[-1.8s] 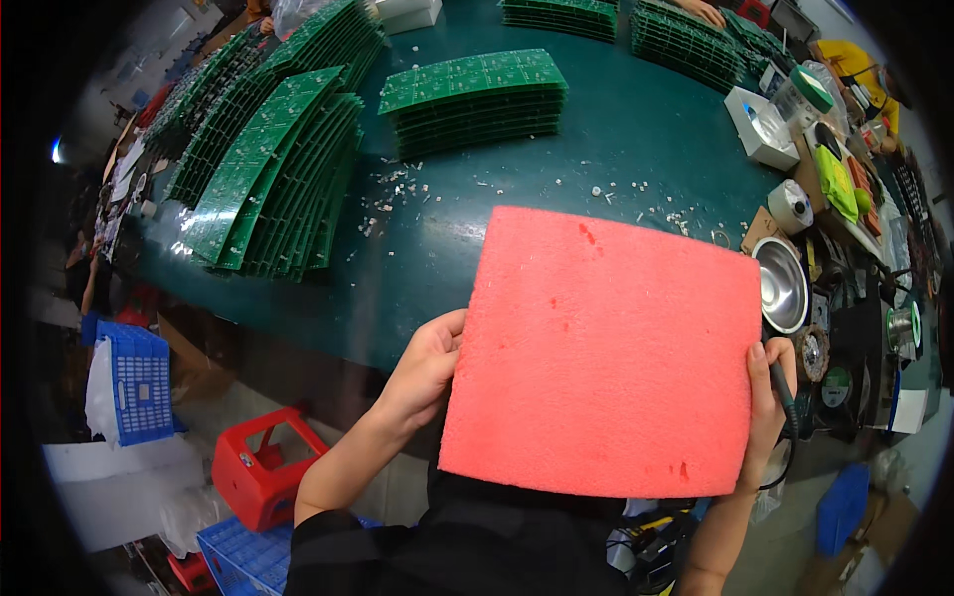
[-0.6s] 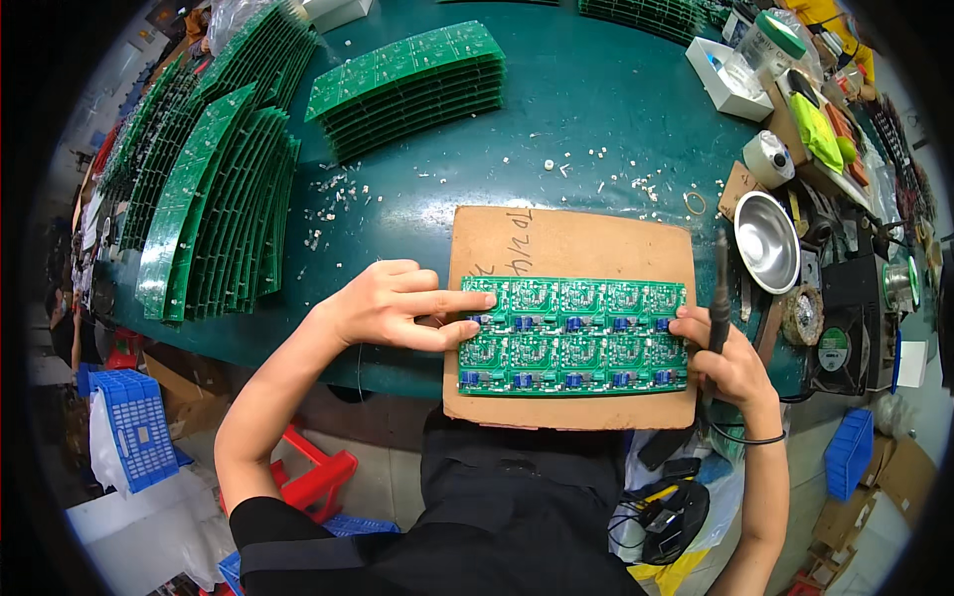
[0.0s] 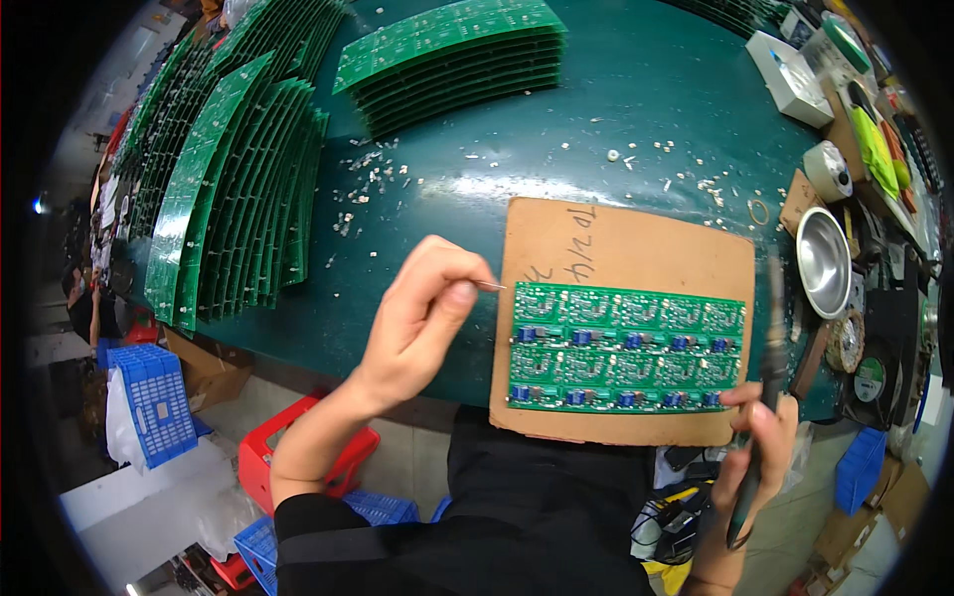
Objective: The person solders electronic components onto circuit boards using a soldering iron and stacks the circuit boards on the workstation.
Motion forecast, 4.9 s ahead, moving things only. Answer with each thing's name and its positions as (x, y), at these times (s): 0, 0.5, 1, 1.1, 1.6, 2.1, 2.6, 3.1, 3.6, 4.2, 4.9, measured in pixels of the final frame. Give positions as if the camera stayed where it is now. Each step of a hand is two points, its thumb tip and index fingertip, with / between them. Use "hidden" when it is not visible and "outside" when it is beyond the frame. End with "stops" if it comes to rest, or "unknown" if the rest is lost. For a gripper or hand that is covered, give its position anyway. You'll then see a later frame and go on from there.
soldering iron: (772, 375) (603, 390) (585, 388) (605, 389) (642, 389) (699, 398) (685, 389) (729, 392) (738, 389) (759, 388) (826, 407)
thin solder wire: (496, 286) (492, 294) (499, 296) (492, 296) (560, 298) (591, 300) (623, 302) (655, 304) (683, 306) (711, 307) hidden
left hand: (471, 287)/(488, 279) (499, 298)/(495, 293) (505, 302)/(501, 296) (504, 303)/(500, 297) (557, 302)/(559, 292) (576, 300)/(578, 288) (609, 305)/(614, 294) (650, 313)/(655, 294) (656, 311)/(665, 298) (695, 312)/(699, 297) (694, 311)/(699, 295)
right hand: (727, 450)/(747, 409) (607, 422)/(615, 383) (590, 419)/(596, 382) (609, 429)/(622, 389) (651, 421)/(656, 385) (710, 431)/(713, 398) (694, 416)/(697, 383) (741, 423)/(742, 393) (743, 420)/(743, 392) (774, 412)/(769, 386) (819, 429)/(830, 407)

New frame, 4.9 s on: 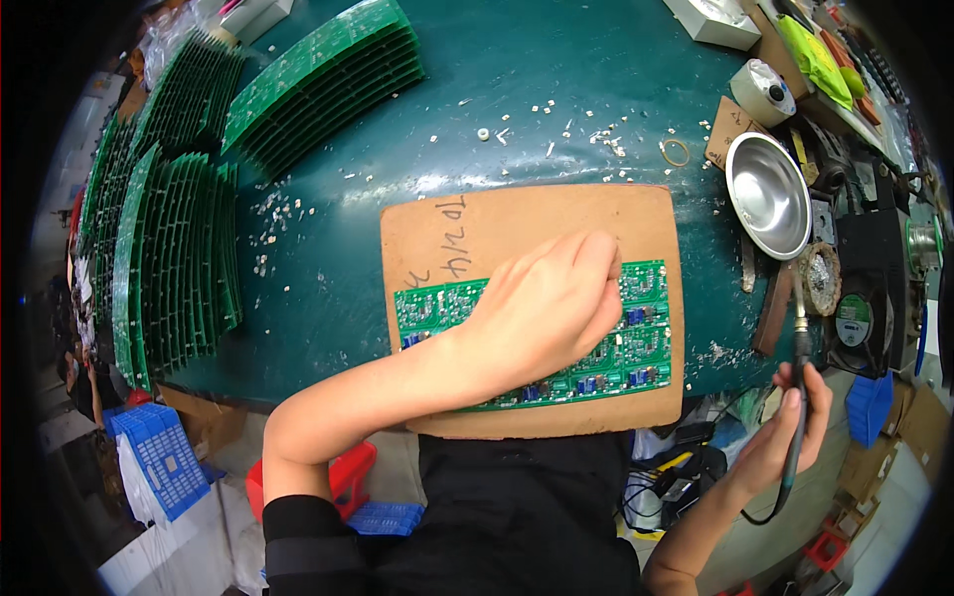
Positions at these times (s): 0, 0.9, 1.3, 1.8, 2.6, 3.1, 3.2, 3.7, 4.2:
soldering iron: (801, 365) (495, 443) (537, 448) (543, 443) (599, 438) (648, 431) (648, 431) (704, 428) (702, 417)
left hand: (603, 282)/(603, 265) (407, 362)/(400, 356) (411, 368)/(403, 363) (459, 361)/(457, 354) (510, 357)/(511, 351) (559, 345)/(560, 335) (559, 348)/(560, 338) (591, 350)/(600, 335) (613, 346)/(620, 333)
right hand: (794, 392)/(806, 364) (503, 465)/(500, 441) (545, 480)/(553, 455) (553, 466)/(555, 440) (608, 463)/(614, 437) (659, 456)/(667, 431) (657, 456)/(665, 430) (716, 459)/(718, 431) (712, 445)/(714, 417)

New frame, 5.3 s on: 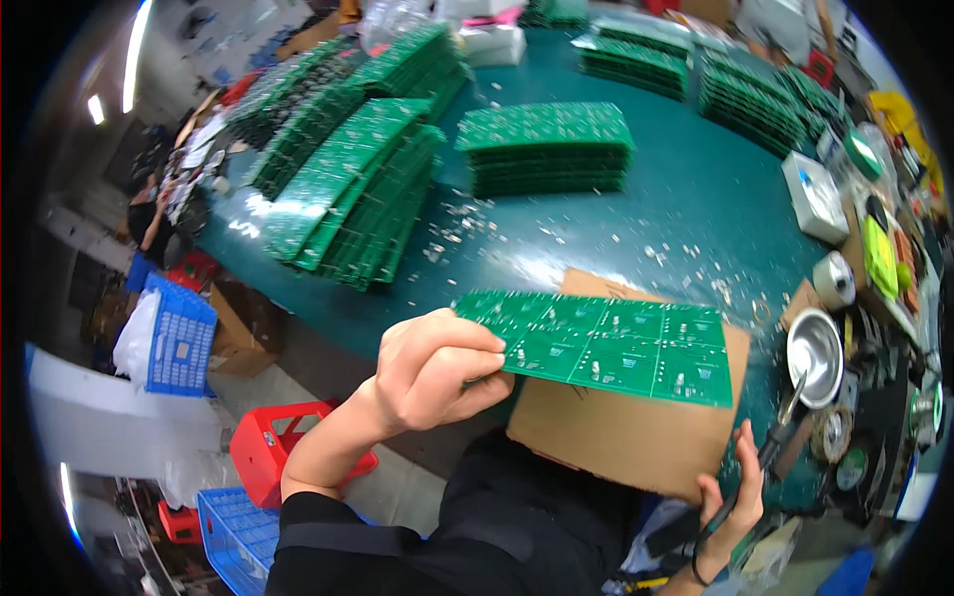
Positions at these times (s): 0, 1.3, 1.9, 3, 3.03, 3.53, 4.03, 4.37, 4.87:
pink foam pad with cardboard backing: (634, 390) (634, 390) (634, 390) (634, 390) (634, 390) (634, 390) (634, 390) (636, 387) (684, 194)
soldering iron: (771, 447) (802, 477) (833, 457) (847, 431) stops
green circuit board panel: (604, 344) (339, 161) stops
green circuit board panel: (543, 124) (543, 124) (543, 124) (564, 139) (572, 142) (659, 197) (664, 197) (665, 195) hidden
stack of green circuit boards: (546, 150) (546, 150) (546, 150) (565, 163) (572, 165) (654, 221) (659, 222) (666, 239) (666, 239)
left hand: (499, 359)/(496, 355) (260, 193)/(285, 173) (501, 172)/(522, 216) (472, 157)/(492, 165) (479, 158)/(499, 166) (562, 178)/(585, 191) (556, 177)/(576, 188) (543, 344)/(537, 321) (464, 92)/(516, 92)
right hand: (698, 474)/(746, 437) (801, 489)/(810, 481) (831, 488)/(839, 463) (654, 155)/(642, 165) (663, 160)/(651, 170) (749, 246)/(731, 243) (749, 242)/(727, 246) (728, 408)/(745, 424) (888, 288)/(863, 255)

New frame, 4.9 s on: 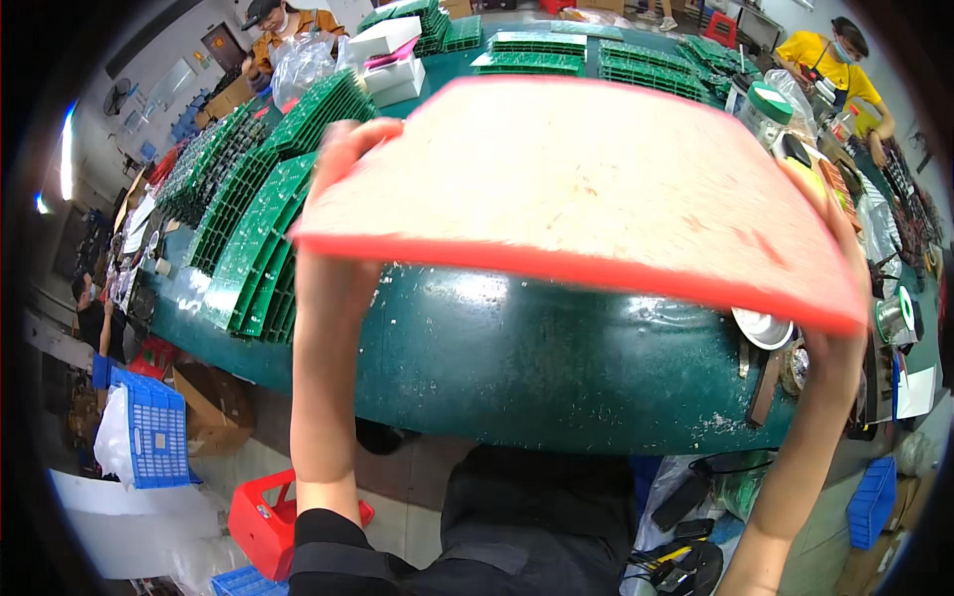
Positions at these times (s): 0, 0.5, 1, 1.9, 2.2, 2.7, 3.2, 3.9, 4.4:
pink foam pad with cardboard backing: (581, 186) (578, 180) (578, 176) (600, 406) stops
soldering iron: (812, 364) (812, 364) (812, 364) hidden hidden (811, 399) (811, 409) (578, 414) (571, 415)
thin solder wire: hidden hidden hidden hidden hidden (432, 345) (500, 329) (514, 348) hidden
left hand: (355, 143)/(405, 129) (483, 166)/(485, 172) (474, 161)/(484, 169) (496, 374)/(508, 382) (488, 388)/(514, 385) (426, 369)/(426, 355) (489, 339)/(490, 323) (511, 353)/(511, 345) (512, 355)/(518, 349)
right hand: (818, 216)/(786, 193) (669, 180)/(663, 180) (686, 177)/(674, 171) (702, 416)/(685, 401) (701, 424)/(683, 406) (813, 424)/(812, 396) (817, 475)/(807, 442) (577, 443)/(592, 417) (569, 446)/(581, 419)

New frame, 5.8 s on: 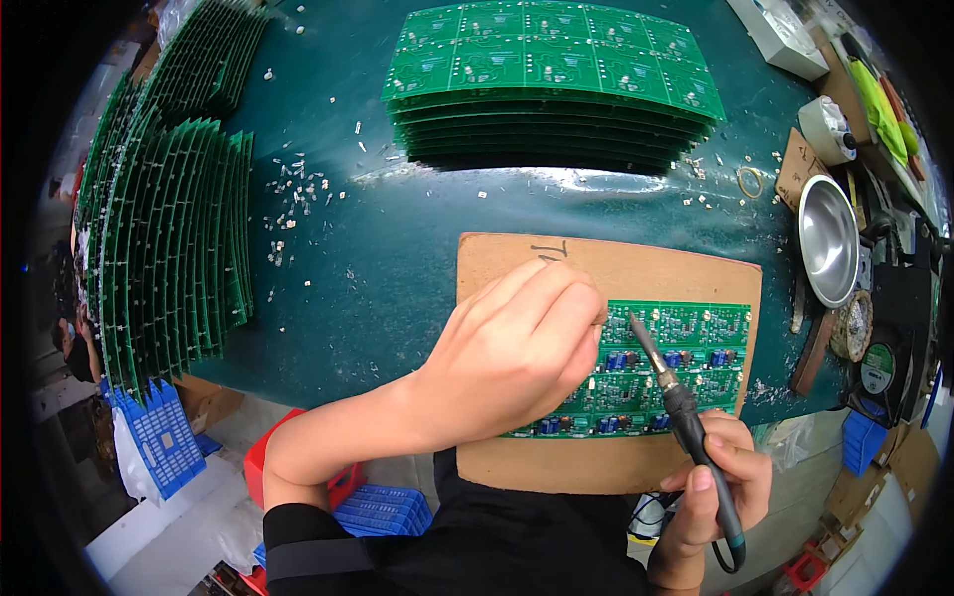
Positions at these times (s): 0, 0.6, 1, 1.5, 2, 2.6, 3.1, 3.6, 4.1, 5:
soldering iron: (687, 422) (736, 418) (725, 412) (777, 413) (765, 406) (835, 426) (575, 487) (557, 479) (613, 482) (664, 476)
left hand: (572, 322)/(585, 312) (576, 321)/(593, 312) (632, 315)/(648, 308) (630, 315)/(648, 310) (685, 316)/(700, 310) (659, 322)/(683, 309) (458, 379)/(462, 380) (471, 379)/(475, 381) (529, 381)/(531, 378) (586, 376)/(593, 374)
right hand: (691, 469)/(717, 441) (736, 475)/(756, 441) (732, 457)/(751, 427) (787, 460)/(796, 436) (781, 446)/(785, 419) (822, 439)/(841, 421) (575, 529)/(603, 511) (562, 515)/(587, 504) (611, 513)/(639, 498) (660, 509)/(688, 493)

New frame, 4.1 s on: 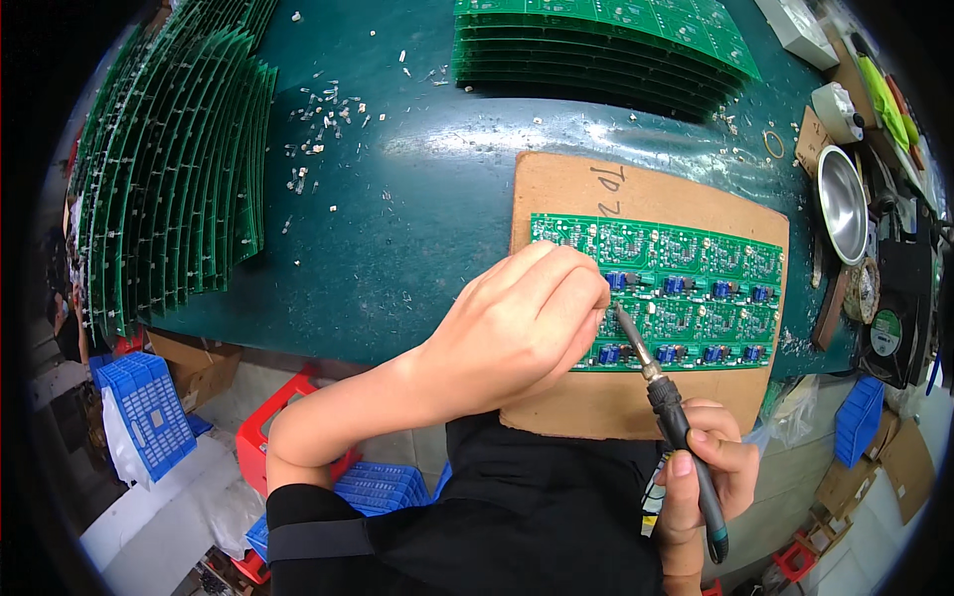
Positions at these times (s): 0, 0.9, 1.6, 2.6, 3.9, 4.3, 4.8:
soldering iron: (672, 417) (718, 411) (757, 408) (788, 402) (842, 343) (846, 335) (827, 339)
green circuit board panel: (656, 294) (656, 294) (656, 294) (656, 294) (724, 224) hidden (94, 148)
left hand: (582, 310)/(591, 301) (637, 307)/(651, 300) (683, 307)/(699, 300) (726, 314)/(743, 309) (324, 547)/outside (67, 217)/(61, 231) (114, 193)/(97, 208)
right hand: (672, 452)/(700, 432) (716, 447)/(741, 428) (760, 436)/(778, 418) (794, 431)/(801, 417) (822, 366)/(833, 376) (802, 357)/(813, 359) (785, 355)/(792, 352)

